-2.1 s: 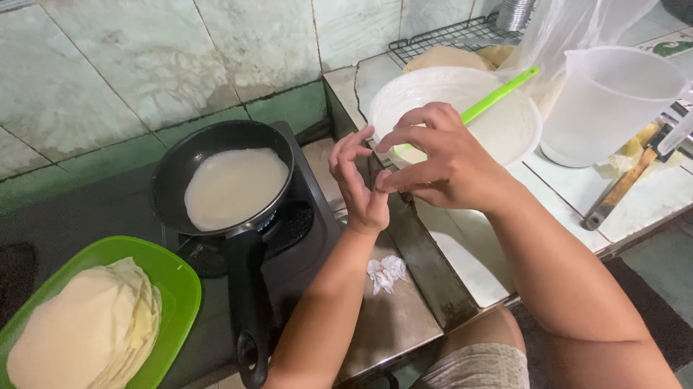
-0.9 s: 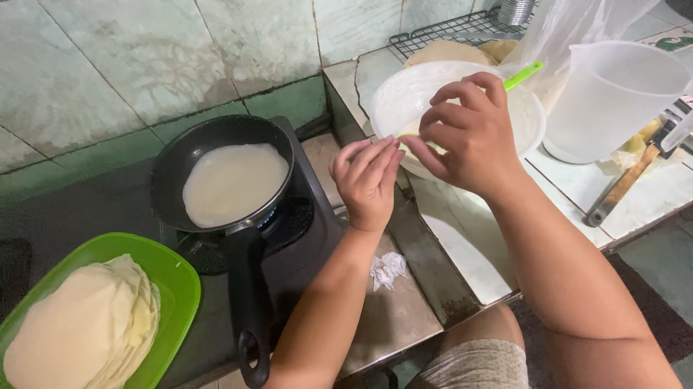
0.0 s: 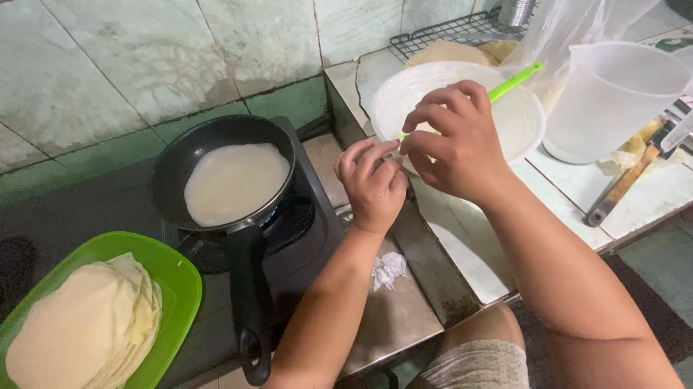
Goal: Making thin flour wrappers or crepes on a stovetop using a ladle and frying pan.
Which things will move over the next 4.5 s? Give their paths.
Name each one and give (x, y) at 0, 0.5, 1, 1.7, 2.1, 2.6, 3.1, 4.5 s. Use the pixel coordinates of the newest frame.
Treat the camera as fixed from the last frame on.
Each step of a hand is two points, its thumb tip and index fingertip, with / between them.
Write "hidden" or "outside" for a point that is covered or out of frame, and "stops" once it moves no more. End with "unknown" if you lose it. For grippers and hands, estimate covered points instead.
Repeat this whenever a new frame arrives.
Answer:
left hand: (396, 166)/(399, 164) (394, 159)/(398, 163) (391, 160)/(391, 155) (405, 155)/(402, 144) (403, 154)/(400, 148) (405, 153)/(401, 148) (398, 152)/(395, 144) (392, 163)/(389, 157)
right hand: (418, 148)/(413, 150) (411, 154)/(419, 154) (413, 152)/(415, 151) (410, 139)/(425, 138) (412, 140)/(424, 138) (411, 142)/(421, 136) (410, 146)/(419, 140) (418, 146)/(416, 147)

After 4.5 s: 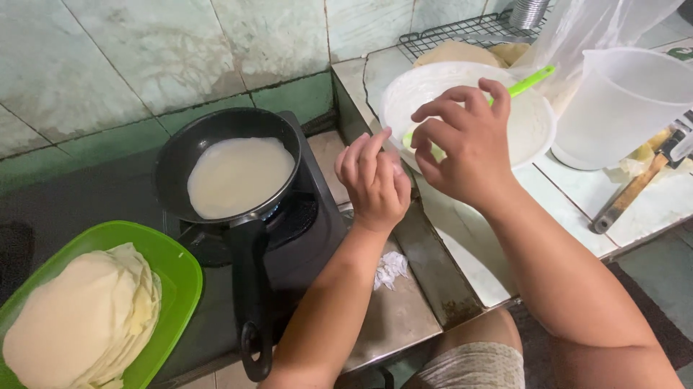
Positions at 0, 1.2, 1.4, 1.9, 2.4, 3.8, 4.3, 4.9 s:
white plastic mixing bowl: (424, 93) (424, 93) (424, 93) (424, 93) (424, 93) (471, 125) (466, 126) (464, 127)
green plastic ladle: (514, 90) (514, 90) (514, 90) (514, 90) (514, 90) (514, 90) (512, 125) (497, 126)
left hand: (397, 160)/(395, 155) (409, 162)/(415, 142) (411, 162)/(418, 139) (420, 165)/(413, 147) (419, 169)/(411, 149) (425, 171)/(396, 134) (429, 176)/(387, 135) (439, 184)/(396, 141)
right hand: (424, 144)/(423, 145) (425, 137)/(427, 131) (423, 141)/(420, 128) (414, 152)/(411, 129) (447, 126)/(453, 119) (560, 85)/(567, 75) (532, 88)/(537, 81) (526, 94)/(526, 83)

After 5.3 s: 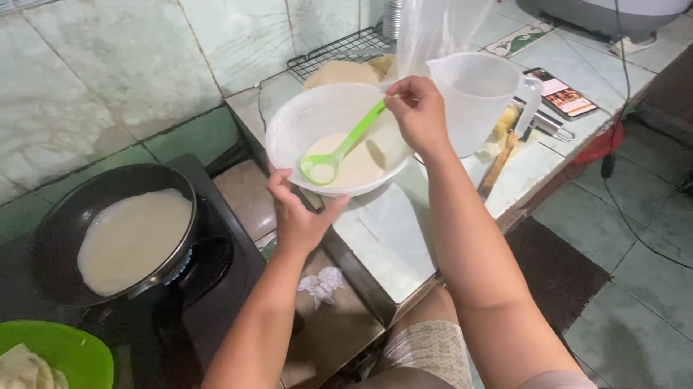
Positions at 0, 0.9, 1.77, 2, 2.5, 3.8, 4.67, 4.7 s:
green plastic ladle: (350, 142) (349, 129) (366, 119) (354, 128) (383, 124) (388, 131) (359, 122) (357, 124)
left hand: (343, 197)/(290, 169) (354, 199)/(293, 173) stops
right hand: (388, 102)/(394, 95) (376, 104)/(403, 85) (386, 102)/(400, 87) (377, 110)/(386, 99) (403, 98)/(414, 86) (413, 98)/(422, 81) (378, 105)/(389, 96) (378, 106)/(388, 98)

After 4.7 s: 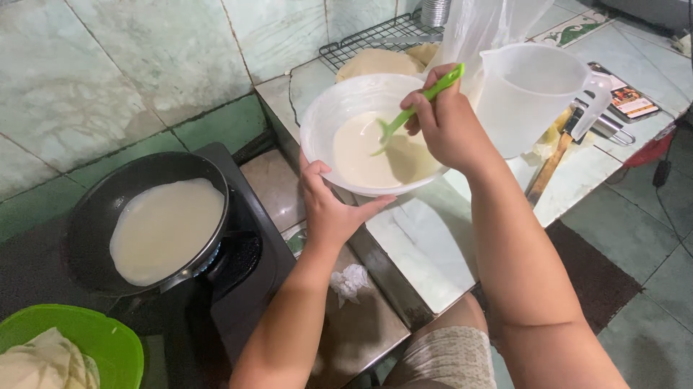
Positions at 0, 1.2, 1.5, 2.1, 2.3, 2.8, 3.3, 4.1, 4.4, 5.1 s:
green plastic ladle: (406, 116) (414, 115) (443, 123) (403, 101) (418, 108) (410, 121) (421, 89) (391, 126) (380, 119) (388, 138)
right hand: (420, 96)/(431, 87) (425, 94)/(438, 84) (452, 87)/(463, 74) (423, 97)/(434, 88) (438, 87)/(450, 76) (429, 94)/(439, 87) (458, 71)/(472, 65) (385, 125)/(391, 114) (375, 135)/(377, 125) (410, 133)/(413, 126)

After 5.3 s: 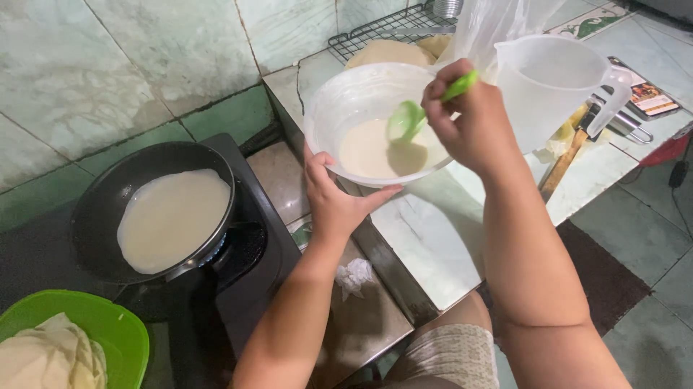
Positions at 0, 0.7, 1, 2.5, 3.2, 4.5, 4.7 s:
green plastic ladle: (422, 109) (384, 118) (416, 109) (382, 100) (415, 117) (379, 109) (383, 117)
left hand: (396, 186)/(332, 159) (398, 190)/(336, 156) (396, 188)/(326, 147) (397, 186)/(329, 157) (391, 194)/(319, 148) (403, 194)/(330, 162) (391, 194)/(322, 154)
right hand: (428, 97)/(438, 90) (402, 125)/(402, 115) (430, 104)/(437, 96) (382, 118)/(384, 107) (438, 104)/(448, 97) (396, 113)/(400, 111) (406, 118)/(412, 114)

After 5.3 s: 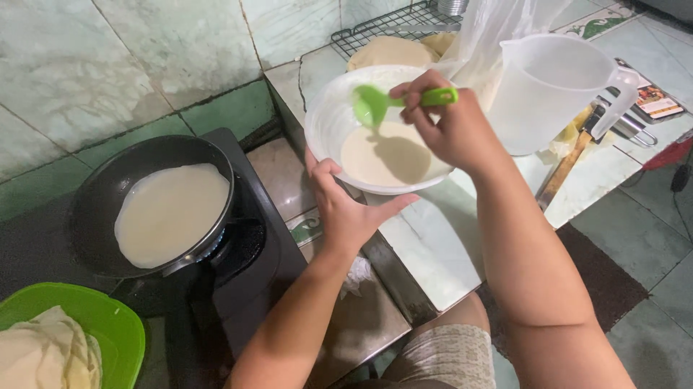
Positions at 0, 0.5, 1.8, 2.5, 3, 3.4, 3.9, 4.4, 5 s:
white plastic mixing bowl: (384, 130) (383, 127) (374, 127) (371, 122) (381, 127) (381, 130) (384, 127) (379, 129) (385, 126)
green plastic ladle: (397, 102) (414, 124) (393, 98) (404, 94) (401, 123) (414, 94) (394, 123) (398, 99) (446, 110)
left hand: (412, 197)/(336, 162) (382, 189)/(314, 140) (403, 191)/(330, 166) (402, 190)/(329, 159) (384, 188)/(316, 148) (409, 200)/(330, 161) (387, 193)/(317, 148) (409, 197)/(331, 163) (391, 196)/(320, 147)
right hand: (412, 104)/(414, 100) (438, 109)/(448, 105) (404, 105)/(410, 100) (417, 90)/(424, 89) (423, 108)/(428, 105) (428, 86)/(434, 80) (418, 116)/(425, 115) (411, 97)/(415, 95) (458, 76)/(465, 66)

